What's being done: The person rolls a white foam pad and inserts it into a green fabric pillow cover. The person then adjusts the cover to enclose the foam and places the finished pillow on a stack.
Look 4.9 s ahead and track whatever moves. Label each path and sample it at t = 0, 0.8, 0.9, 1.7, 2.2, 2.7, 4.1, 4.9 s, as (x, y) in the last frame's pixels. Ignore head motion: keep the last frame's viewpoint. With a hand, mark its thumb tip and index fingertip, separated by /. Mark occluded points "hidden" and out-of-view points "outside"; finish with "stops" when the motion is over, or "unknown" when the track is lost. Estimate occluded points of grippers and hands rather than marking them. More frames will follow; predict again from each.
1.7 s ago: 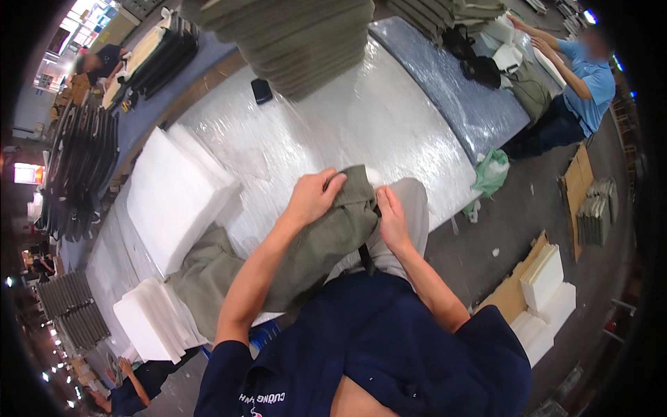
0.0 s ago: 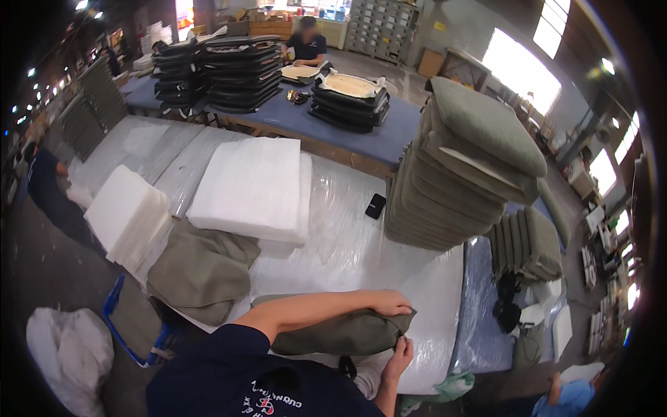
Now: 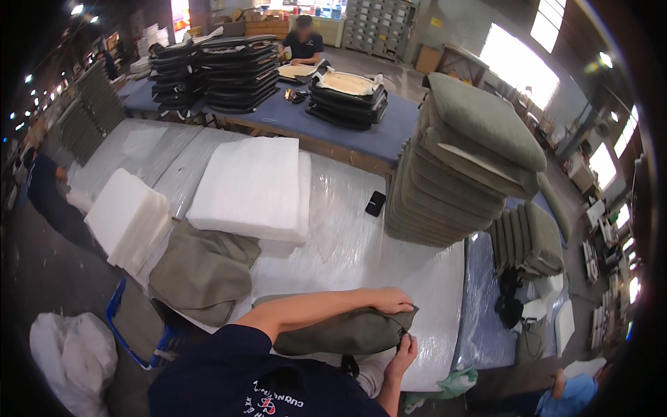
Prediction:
green fabric pillow cover: (336, 328) (348, 328) (350, 329) (346, 324) (328, 319) (323, 316) (308, 341) (298, 357)
white foam pad: hidden hidden hidden hidden hidden (254, 313) (251, 327) (249, 327)
left hand: (410, 311)/(406, 310) (409, 302)/(404, 306) (407, 303)/(398, 308) (395, 306)/(388, 305) (257, 299)/(265, 293) (276, 329)/(279, 322) (273, 344)/(280, 343) (247, 334)/(261, 342)
right hand: (406, 336)/(400, 338) (406, 324)/(398, 324) (405, 323)/(396, 323) (409, 315)/(397, 318) (400, 295)/(404, 289) (271, 310)/(263, 291) (262, 314)/(262, 312) (252, 335)/(248, 331)

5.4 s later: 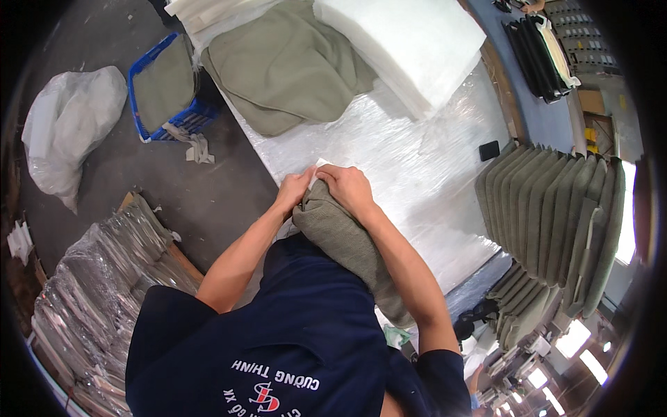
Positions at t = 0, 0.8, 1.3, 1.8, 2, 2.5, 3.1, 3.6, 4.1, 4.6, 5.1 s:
green fabric pillow cover: (349, 240) (371, 268) (380, 278) (394, 293) (395, 291) (397, 286) (395, 267) (400, 271) (418, 292) (411, 289) (388, 263)
white foam pad: (320, 170) (391, 231) (414, 297) (417, 297) (417, 295) (411, 296) (417, 278) (418, 277) (424, 282) (427, 286) (411, 273)
left hand: (311, 166)/(310, 191) (370, 213)/(372, 204) (417, 299)/(419, 291) (418, 303)/(420, 296) (421, 298)/(418, 290) (423, 300)/(417, 290) (435, 283)/(422, 271) (431, 275)/(422, 264) (428, 279)/(427, 275) (432, 277)/(425, 275) (426, 279)/(417, 269)
right hand: (322, 175)/(322, 175) (403, 272)/(405, 271) (409, 315)/(406, 306) (395, 307)/(390, 304) (407, 305)/(399, 297) (412, 306)/(397, 297) (425, 277)/(409, 274) (424, 285)/(409, 282) (413, 297)/(405, 293) (420, 303)/(414, 295) (419, 275)/(404, 270)

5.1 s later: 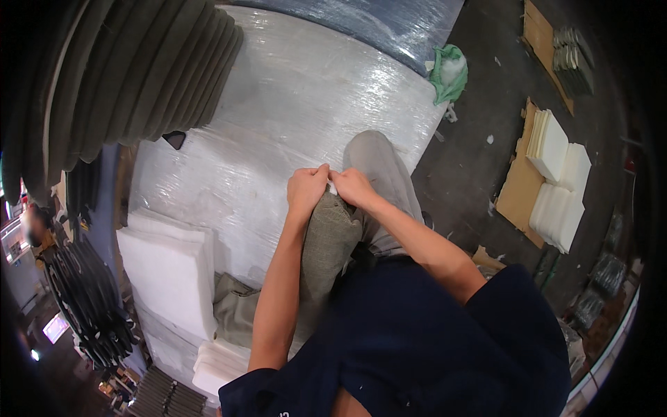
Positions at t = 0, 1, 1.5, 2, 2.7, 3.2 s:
green fabric pillow cover: (328, 248) (302, 263) (319, 279) (321, 258) (386, 265) (342, 278)
white foam pad: (331, 188) (273, 253) hidden hidden (307, 272) (302, 299)
left hand: (326, 165)/(324, 180) (282, 191)/(293, 193) (281, 300)/(290, 296) (312, 315)/(313, 303) (328, 313)/(328, 302) (330, 309)/(334, 297)
right hand: (328, 172)/(336, 186) (304, 158)/(317, 171) (314, 249)/(306, 237) (267, 308)/(257, 294) outside/(328, 414) (308, 303)/(319, 297)

